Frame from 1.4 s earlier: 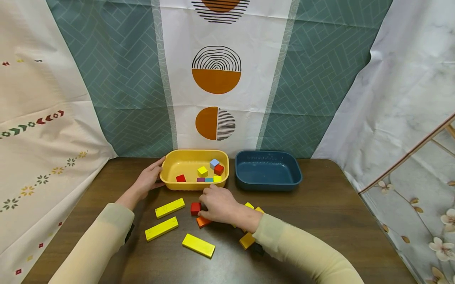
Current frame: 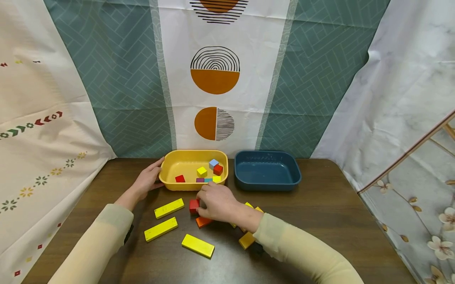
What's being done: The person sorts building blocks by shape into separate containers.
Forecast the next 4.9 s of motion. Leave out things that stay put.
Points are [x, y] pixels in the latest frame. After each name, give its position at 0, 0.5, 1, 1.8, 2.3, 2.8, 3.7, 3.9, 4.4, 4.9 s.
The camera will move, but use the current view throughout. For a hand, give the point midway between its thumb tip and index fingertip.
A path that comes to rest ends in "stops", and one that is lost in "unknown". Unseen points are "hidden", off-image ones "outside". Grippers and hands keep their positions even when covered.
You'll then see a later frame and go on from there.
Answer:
red cube block: [194, 206] [196, 196] [198, 185] [198, 168] [194, 164] [189, 163] [188, 180] stops
right hand: [196, 207] [199, 197] [200, 186] [200, 170] [195, 165] [190, 164] [198, 157] [205, 155] [225, 154] [238, 154]

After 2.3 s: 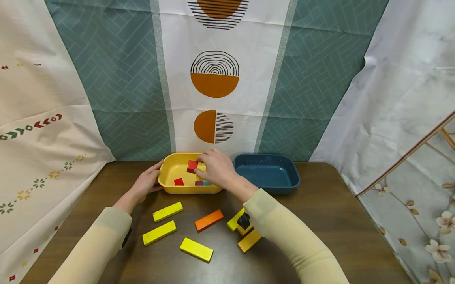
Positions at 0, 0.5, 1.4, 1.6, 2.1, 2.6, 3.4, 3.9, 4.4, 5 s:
red cube block: [193, 166] [188, 166] [187, 183] stops
right hand: [194, 167] [189, 167] [198, 159] [204, 158] [224, 157] [237, 156] [270, 151] [292, 147] [303, 152] [297, 163]

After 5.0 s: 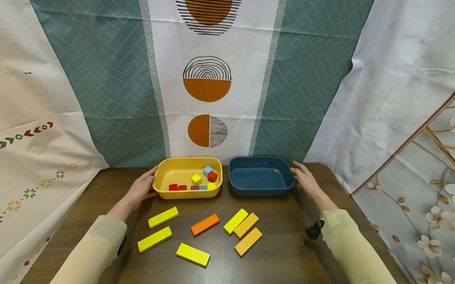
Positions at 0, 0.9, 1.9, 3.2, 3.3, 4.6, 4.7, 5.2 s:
left hand: [153, 171] [152, 171] [142, 155] [180, 204] [183, 211] [186, 254] stops

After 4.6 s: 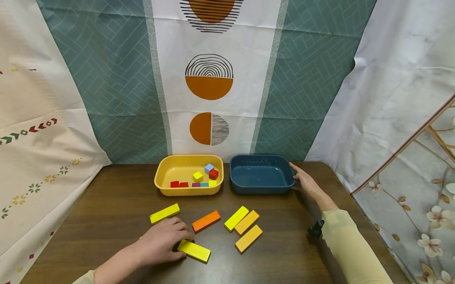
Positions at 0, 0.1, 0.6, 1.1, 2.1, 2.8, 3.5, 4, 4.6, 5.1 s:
long yellow block: [194, 251] [194, 251] [194, 251] [200, 239] [229, 180] [244, 167] [250, 168] [252, 184] stops
left hand: [187, 250] [187, 250] [188, 250] [193, 239] [223, 181] [237, 169] [243, 169] [247, 166] [246, 167] [237, 166]

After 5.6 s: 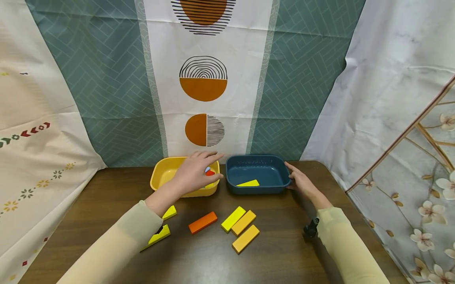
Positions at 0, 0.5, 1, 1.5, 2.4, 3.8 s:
left hand: [221, 166] [206, 175] [196, 196] [198, 216] [195, 227] [194, 230]

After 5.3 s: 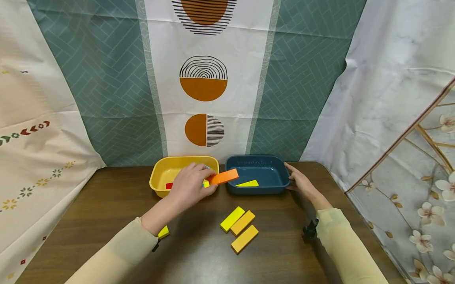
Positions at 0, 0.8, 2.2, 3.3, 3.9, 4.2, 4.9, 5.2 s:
long dark orange block: [223, 177] [236, 165] [240, 177] stops
left hand: [214, 181] [227, 168] [234, 168] [217, 167] [193, 178] [178, 186] [154, 211] [150, 228]

